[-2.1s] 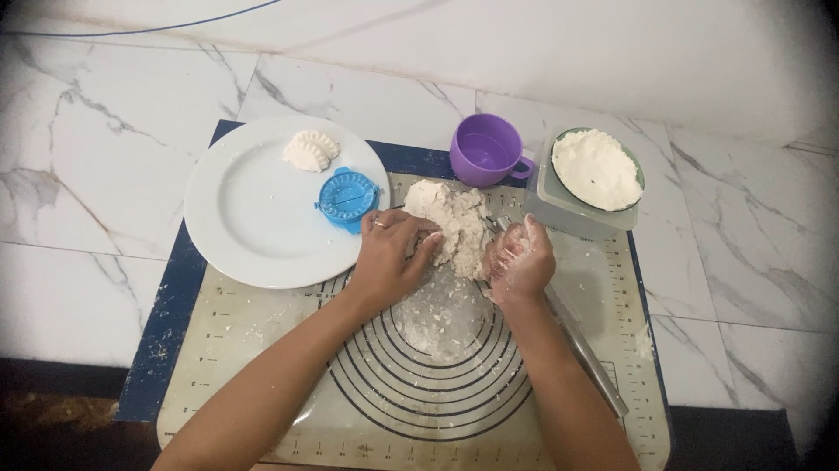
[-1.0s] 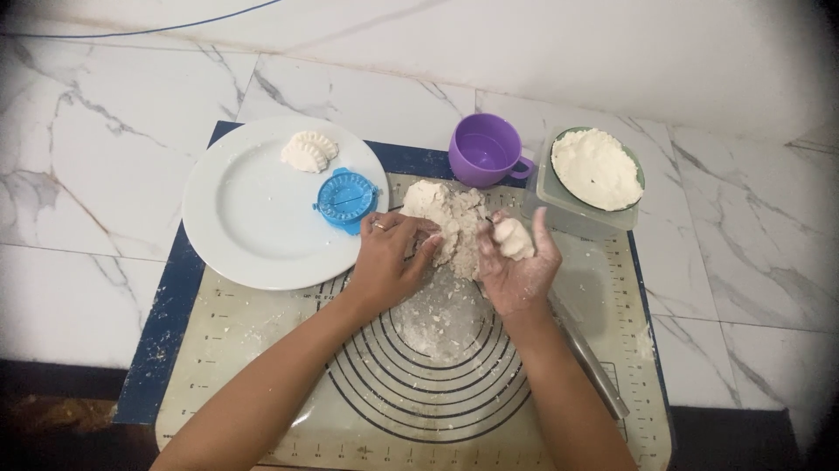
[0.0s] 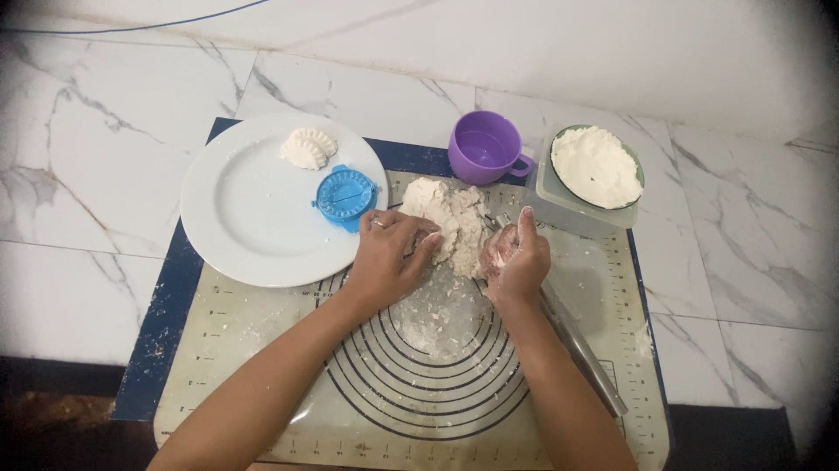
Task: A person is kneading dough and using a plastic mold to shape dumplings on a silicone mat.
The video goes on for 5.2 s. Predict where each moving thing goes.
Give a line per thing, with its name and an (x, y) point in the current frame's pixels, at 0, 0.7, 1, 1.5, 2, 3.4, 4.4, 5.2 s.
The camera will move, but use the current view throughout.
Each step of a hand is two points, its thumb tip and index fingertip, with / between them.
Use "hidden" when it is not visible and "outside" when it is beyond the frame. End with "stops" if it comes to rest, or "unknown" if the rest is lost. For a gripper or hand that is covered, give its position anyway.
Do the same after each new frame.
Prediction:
small ball of dough: (505, 258) (511, 256) (510, 267) (416, 264) (416, 276) (366, 297) (435, 306) (441, 278)
left hand: (438, 235)/(434, 230) (395, 194)/(391, 195) (389, 190)/(386, 190) (384, 185)/(383, 185) (378, 182)/(381, 182) (345, 174)/(354, 175) (337, 168)/(356, 174) (340, 166)/(356, 172)
right hand: (536, 208)/(510, 259) (545, 207)/(520, 251) (538, 208)/(512, 262) (407, 275)/(412, 244) (410, 287)/(418, 271) (361, 309)/(368, 296) (436, 315)/(439, 293) (438, 288)/(442, 267)

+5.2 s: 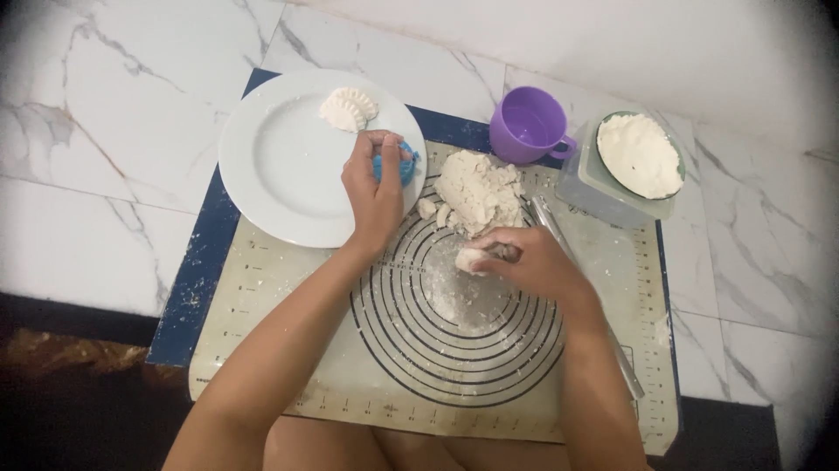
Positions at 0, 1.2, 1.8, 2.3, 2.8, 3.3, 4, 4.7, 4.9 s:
small ball of dough: (471, 260) (459, 249) (474, 270) (473, 264) (471, 263) (467, 281) (450, 266) (453, 254) (441, 267)
left hand: (389, 136)/(402, 145) (390, 137)/(405, 146) (396, 138)/(408, 146) (398, 141)/(411, 150) (397, 141)/(411, 150) (398, 142)/(413, 152) (398, 142)/(411, 151) (399, 144)/(413, 154) (403, 142)/(418, 155)
right hand: (468, 270)/(471, 249) (461, 256)/(467, 242) (483, 278)/(483, 258) (481, 273)/(480, 253) (475, 275)/(475, 254) (471, 284)/(473, 269) (447, 271)/(451, 256) (455, 260)/(458, 243) (441, 272)/(444, 255)

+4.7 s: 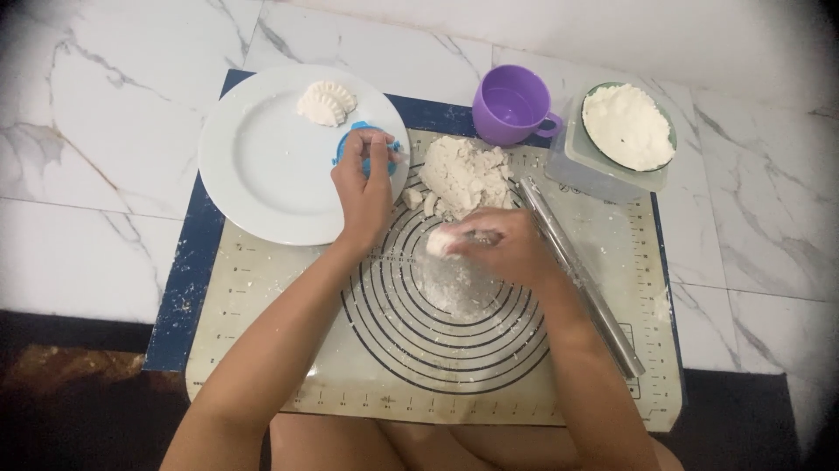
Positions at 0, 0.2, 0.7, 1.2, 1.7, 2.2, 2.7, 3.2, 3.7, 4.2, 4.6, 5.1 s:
small ball of dough: (442, 242) (433, 257) (437, 261) (427, 259) (430, 247) (428, 242) (426, 236) (429, 237) (434, 247) (431, 251) (434, 246) (433, 239)
left hand: (376, 134)/(393, 143) (380, 132)/(397, 144) (434, 187)/(426, 191) (436, 295)/(413, 238) (425, 284)/(425, 226) (426, 266)/(427, 210) (430, 254)/(428, 208) (430, 248)/(428, 210) (429, 257)/(422, 223) (426, 267)/(421, 234) (429, 252)/(425, 236) (432, 244)/(426, 238)
right hand: (443, 248)/(447, 231) (434, 261)/(435, 244) (457, 271)/(442, 244) (433, 285)/(420, 236) (431, 267)/(432, 227) (431, 254)/(430, 228) (435, 245)/(430, 224) (435, 241)/(434, 228) (444, 268)/(438, 238) (434, 267)/(439, 239) (436, 254)/(439, 239) (441, 243)/(435, 233)

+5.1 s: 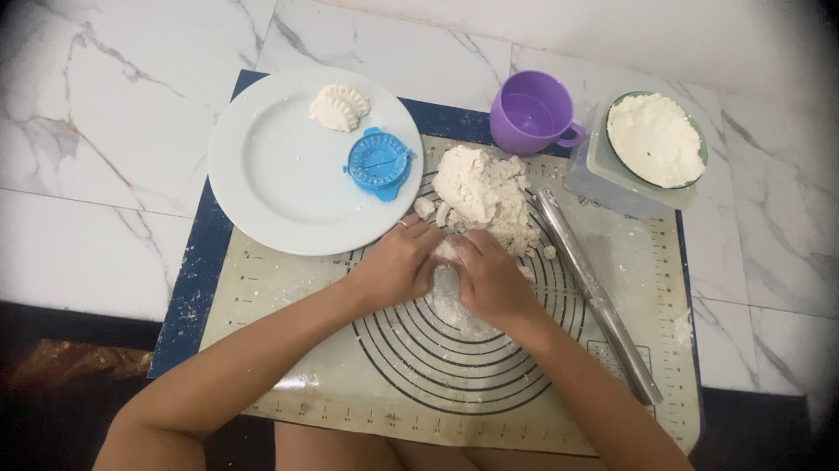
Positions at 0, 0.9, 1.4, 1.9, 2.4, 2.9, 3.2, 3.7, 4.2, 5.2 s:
small ball of dough: (446, 250) (447, 261) (444, 272) (442, 265) (441, 258) (445, 255) (448, 256) (452, 268) (452, 269) (444, 258)
left hand: (444, 255)/(438, 249) (438, 287)/(433, 254) (433, 289)/(435, 254) (439, 275)/(438, 254) (440, 264)/(434, 257) (443, 256)/(435, 256) (445, 258)/(437, 256) (439, 260)/(442, 247) (440, 268)/(438, 251) (433, 262)/(435, 255)
right hand: (453, 254)/(448, 243) (458, 277)/(456, 255) (450, 291)/(454, 253) (447, 275)/(449, 253) (452, 263)/(446, 252) (457, 255)/(449, 248) (467, 257)/(457, 255) (473, 291)/(460, 260) (461, 297)/(454, 253) (446, 265)/(448, 246)

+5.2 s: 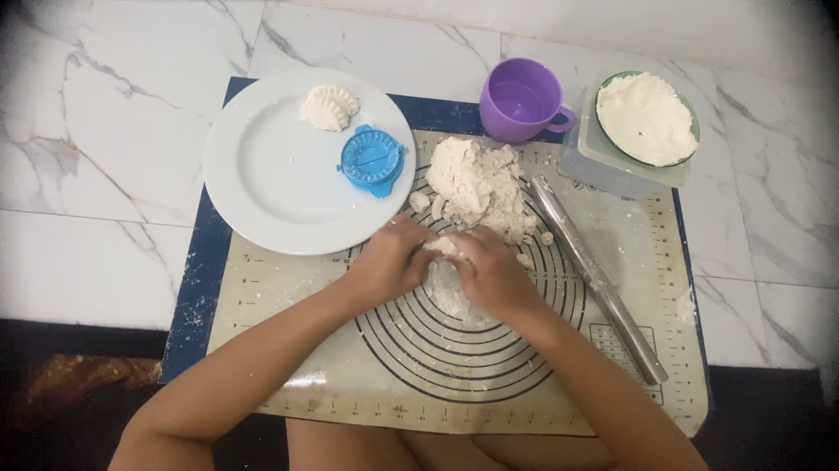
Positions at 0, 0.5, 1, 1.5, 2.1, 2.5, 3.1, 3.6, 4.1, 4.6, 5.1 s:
small ball of dough: (444, 247) (475, 224) (479, 220) (483, 220) (463, 260) (454, 250) (458, 252) (457, 266) (453, 267) (455, 263) (455, 255)
left hand: (434, 251)/(435, 245) (432, 223)/(438, 201) (437, 228)/(418, 158) (454, 246)/(417, 158) (453, 263)/(445, 229) (445, 263)/(443, 243) (449, 265)/(439, 241) (452, 285)/(445, 253) (452, 282)/(448, 254) (459, 272)/(448, 257) (457, 258)/(446, 254)
right hand: (447, 254)/(448, 236) (472, 237)/(476, 222) (471, 229)/(476, 212) (471, 226)/(486, 213) (453, 276)/(457, 246) (459, 259)/(453, 243) (461, 260)/(456, 242) (467, 283)/(465, 253) (458, 275)/(462, 260) (461, 266)/(464, 262) (458, 259)/(456, 249)

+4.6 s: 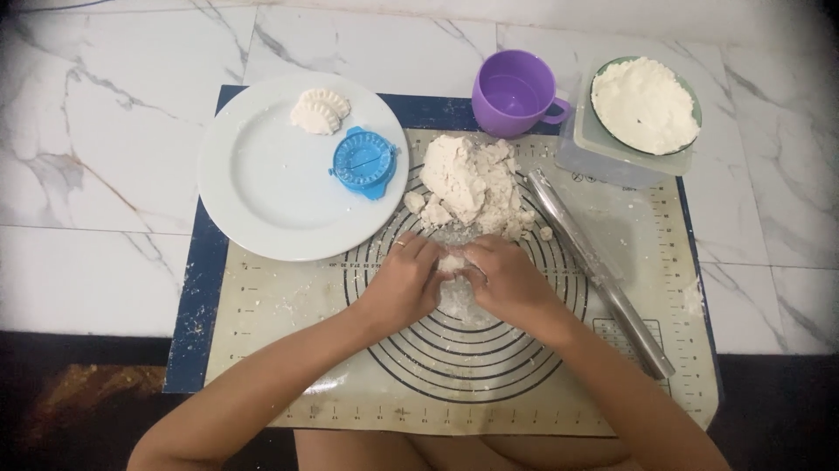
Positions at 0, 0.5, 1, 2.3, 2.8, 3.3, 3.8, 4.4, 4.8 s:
left hand: (456, 272)/(445, 257) (453, 258)/(442, 254) (447, 252)/(441, 250) (448, 288)/(448, 266) (445, 273)/(442, 263) (441, 266)/(440, 260) (440, 266)/(442, 251) (458, 285)/(444, 247) (455, 276)/(441, 246)
right hand: (458, 266)/(461, 262) (455, 259)/(454, 248) (458, 252)/(455, 243) (463, 283)/(465, 266) (457, 269)/(457, 263) (458, 264)/(456, 256) (476, 281)/(462, 258) (459, 279)/(462, 257) (471, 281)/(463, 251)

